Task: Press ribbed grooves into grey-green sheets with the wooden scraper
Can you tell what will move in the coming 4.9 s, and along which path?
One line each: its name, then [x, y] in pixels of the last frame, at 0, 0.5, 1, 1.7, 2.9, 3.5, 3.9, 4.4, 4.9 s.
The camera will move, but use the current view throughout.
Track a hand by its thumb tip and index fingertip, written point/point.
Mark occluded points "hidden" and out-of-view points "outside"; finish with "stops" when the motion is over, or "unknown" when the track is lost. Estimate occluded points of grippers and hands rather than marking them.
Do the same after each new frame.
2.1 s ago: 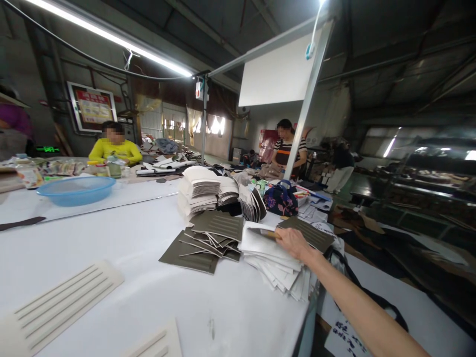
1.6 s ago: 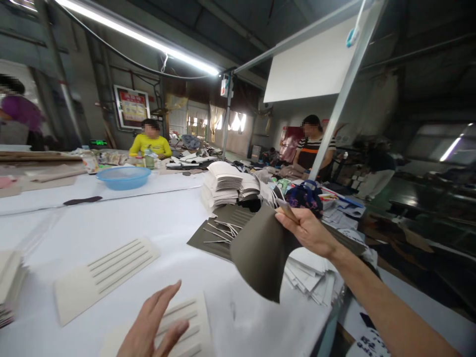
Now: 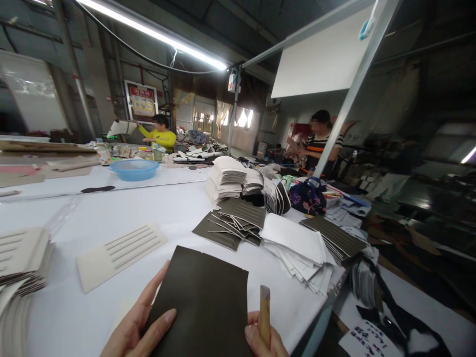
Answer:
wooden scraper: [256, 289] [245, 262] [215, 313] [212, 312] [210, 316] [209, 314] [208, 314] [208, 313] [214, 304]
grey-green sheet with white backing: [202, 307] [169, 281] [163, 325] [163, 323] [168, 321] [164, 323] stops
left hand: [172, 304]/[163, 269] [117, 335]/[128, 294] outside/[141, 321] outside/[142, 321] outside/[145, 320] outside outside outside/[182, 355] outside/[198, 346]

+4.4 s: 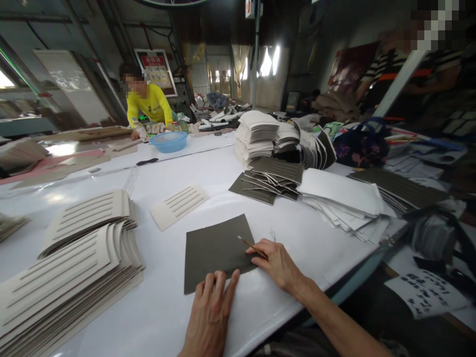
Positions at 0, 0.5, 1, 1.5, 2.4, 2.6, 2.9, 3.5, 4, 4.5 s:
wooden scraper: [252, 248] [257, 242] [259, 238] [259, 236] [256, 285] [255, 286] [254, 289] [254, 285] stops
grey-green sheet with white backing: [219, 253] [219, 253] [219, 253] [220, 254] [225, 251] [223, 252] [226, 249] stops
left hand: [215, 298]/[236, 272] [233, 296]/[247, 268] [236, 293]/[253, 265] [235, 291]/[255, 263] [231, 245]/[239, 233] [242, 223]/[240, 212] [242, 217]/[240, 221] stops
right hand: [256, 260]/[245, 254] [255, 256]/[248, 252] [258, 256]/[249, 249] [258, 256]/[250, 247] [272, 276]/[255, 261] [274, 279]/[255, 260] [269, 279]/[256, 261] [269, 273]/[257, 261] stops

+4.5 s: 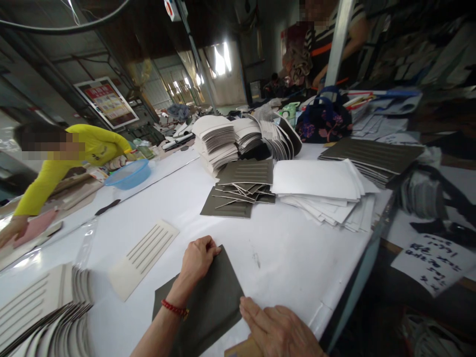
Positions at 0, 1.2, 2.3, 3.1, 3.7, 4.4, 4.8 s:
wooden scraper: [242, 350] [142, 296] [148, 291] [157, 273] [231, 337] [227, 335] [243, 300]
grey-green sheet with white backing: [201, 301] [195, 321] [195, 318] [203, 315] [191, 313] stops
left hand: [215, 248]/[213, 254] outside outside/[205, 346] outside/[194, 356] [192, 348]/outside [190, 350]/outside outside
right hand: [258, 322]/[242, 309] [140, 299]/[151, 295] [156, 296]/[158, 299] [160, 287]/[167, 281] [238, 324]/[219, 330] [225, 316]/[223, 330] [241, 295]/[239, 309]

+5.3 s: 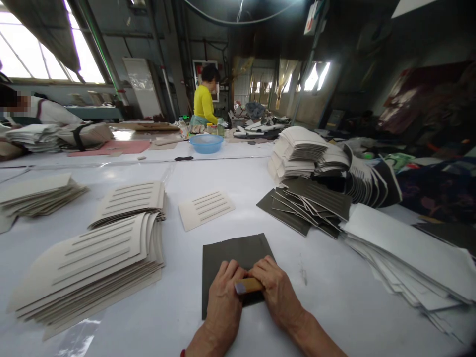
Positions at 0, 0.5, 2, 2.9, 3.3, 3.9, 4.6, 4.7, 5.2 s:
wooden scraper: [249, 286] [243, 324] [241, 280] [227, 268] [256, 261] [259, 252] [308, 328] [297, 311] [265, 264]
grey-green sheet with white backing: [239, 274] [236, 295] [237, 298] [231, 298] [229, 299] [237, 299] [235, 295] stops
left hand: [241, 279]/[248, 285] [243, 305]/[247, 318] [237, 278]/[242, 288] [227, 270]/[235, 271] [192, 275]/[202, 275] [249, 295]/[248, 270] [241, 284]/[249, 268] stops
right hand: [254, 272]/[251, 285] [252, 305]/[249, 318] [250, 269]/[246, 287] [233, 264]/[231, 272] [264, 254]/[259, 260] [265, 256]/[260, 242] [318, 349]/[300, 312] [307, 328]/[295, 294] [272, 270]/[263, 255]

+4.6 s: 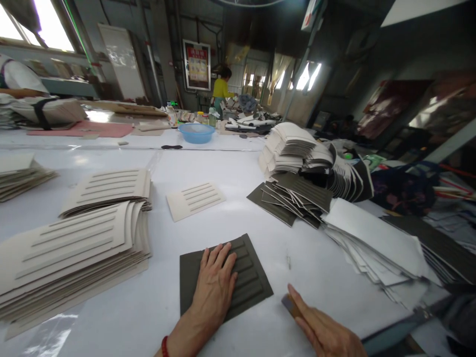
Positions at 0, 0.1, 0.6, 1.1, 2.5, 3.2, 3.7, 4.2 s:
wooden scraper: [292, 306] [282, 292] [254, 252] [263, 261] [254, 262] [241, 212] [262, 224] hidden
grey-green sheet with white backing: [225, 282] [226, 281] [225, 280] [225, 283] [221, 285] [222, 285] [224, 285] [227, 292]
left hand: [231, 272]/[238, 257] [230, 269]/[238, 256] [230, 271]/[239, 255] [221, 286]/[241, 275] [222, 302]/[234, 305] [228, 299]/[237, 305] [229, 297]/[234, 310] [236, 315]/[241, 333]
right hand: [298, 324]/[285, 293] [290, 306]/[281, 278] [260, 257]/[253, 244] [271, 266]/[260, 247] [261, 269]/[251, 254] [242, 217]/[238, 207] [264, 230]/[259, 218] unknown

